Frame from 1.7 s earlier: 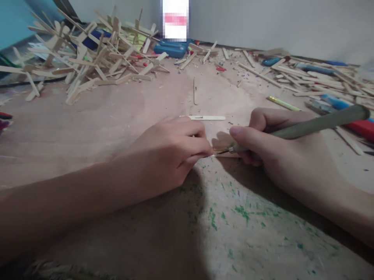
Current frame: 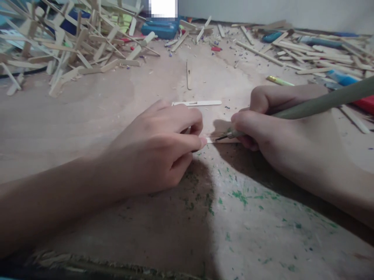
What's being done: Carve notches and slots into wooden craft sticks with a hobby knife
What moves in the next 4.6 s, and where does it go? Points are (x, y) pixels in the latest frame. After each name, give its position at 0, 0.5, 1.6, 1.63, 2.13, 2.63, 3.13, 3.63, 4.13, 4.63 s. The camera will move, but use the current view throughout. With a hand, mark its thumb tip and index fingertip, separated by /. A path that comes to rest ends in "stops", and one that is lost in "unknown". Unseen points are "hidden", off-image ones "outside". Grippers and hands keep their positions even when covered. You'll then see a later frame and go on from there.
gray-green hobby knife: (291, 113) (293, 113) (297, 109) (296, 109) (296, 112) (295, 115) (303, 110) (300, 113) (297, 115) (295, 123)
wooden craft stick: (213, 140) (213, 140) (215, 141) (215, 141) (214, 140) (214, 141) (216, 138) (209, 146) (219, 152) (210, 151)
left hand: (187, 143)/(192, 157) (185, 144)/(190, 158) (188, 141)/(191, 157) (188, 141)/(191, 156) (187, 143)/(191, 156) (186, 144)/(192, 156) (202, 152)/(205, 157) (197, 148)/(222, 136) (213, 176)/(224, 131) (220, 179)/(215, 138)
right hand: (234, 121)/(256, 142) (233, 120)/(258, 139) (235, 117)/(259, 138) (235, 117)/(258, 138) (235, 120)/(258, 141) (235, 121)/(263, 139) (239, 111)/(275, 133) (237, 112)/(271, 139) (229, 113)/(263, 142) (228, 119)/(257, 148)

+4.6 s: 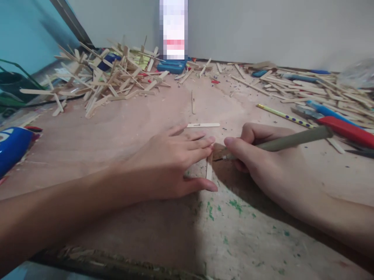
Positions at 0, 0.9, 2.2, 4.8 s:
gray-green hobby knife: (271, 145) (266, 142) hidden (325, 125)
wooden craft stick: (210, 165) (211, 165) (209, 164) (212, 149)
left hand: (219, 189)/(214, 153) (221, 186)/(218, 148) (216, 184)/(215, 148) (201, 159)/(198, 161)

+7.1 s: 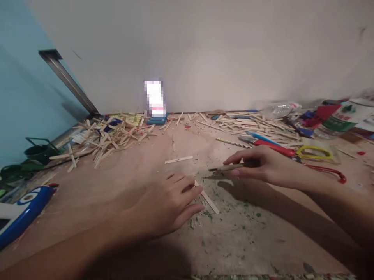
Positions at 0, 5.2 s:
gray-green hobby knife: (237, 166) (230, 201)
wooden craft stick: (206, 198) (207, 207)
left hand: (202, 205)/(199, 195) (217, 232)/(208, 185)
right hand: (225, 174)/(225, 171) (232, 212)/(214, 205)

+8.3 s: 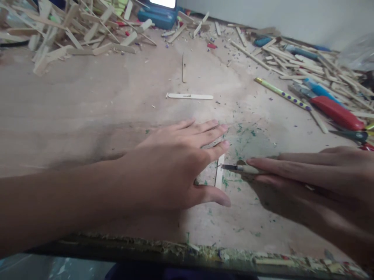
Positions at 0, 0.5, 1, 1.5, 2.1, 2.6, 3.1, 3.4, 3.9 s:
gray-green hobby knife: (269, 174) (270, 176) (270, 174) (269, 175) (268, 176) (268, 180) (260, 180) (275, 172) (268, 170)

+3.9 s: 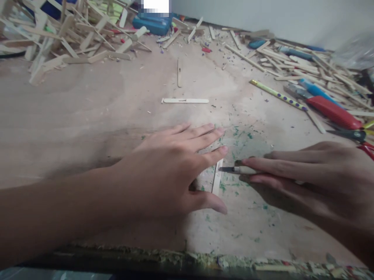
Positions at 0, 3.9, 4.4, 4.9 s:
gray-green hobby knife: (264, 173) hidden hidden (271, 181)
left hand: (228, 209)/(225, 149) (210, 170)/(199, 181) (207, 167)/(199, 180) (210, 169)/(201, 179)

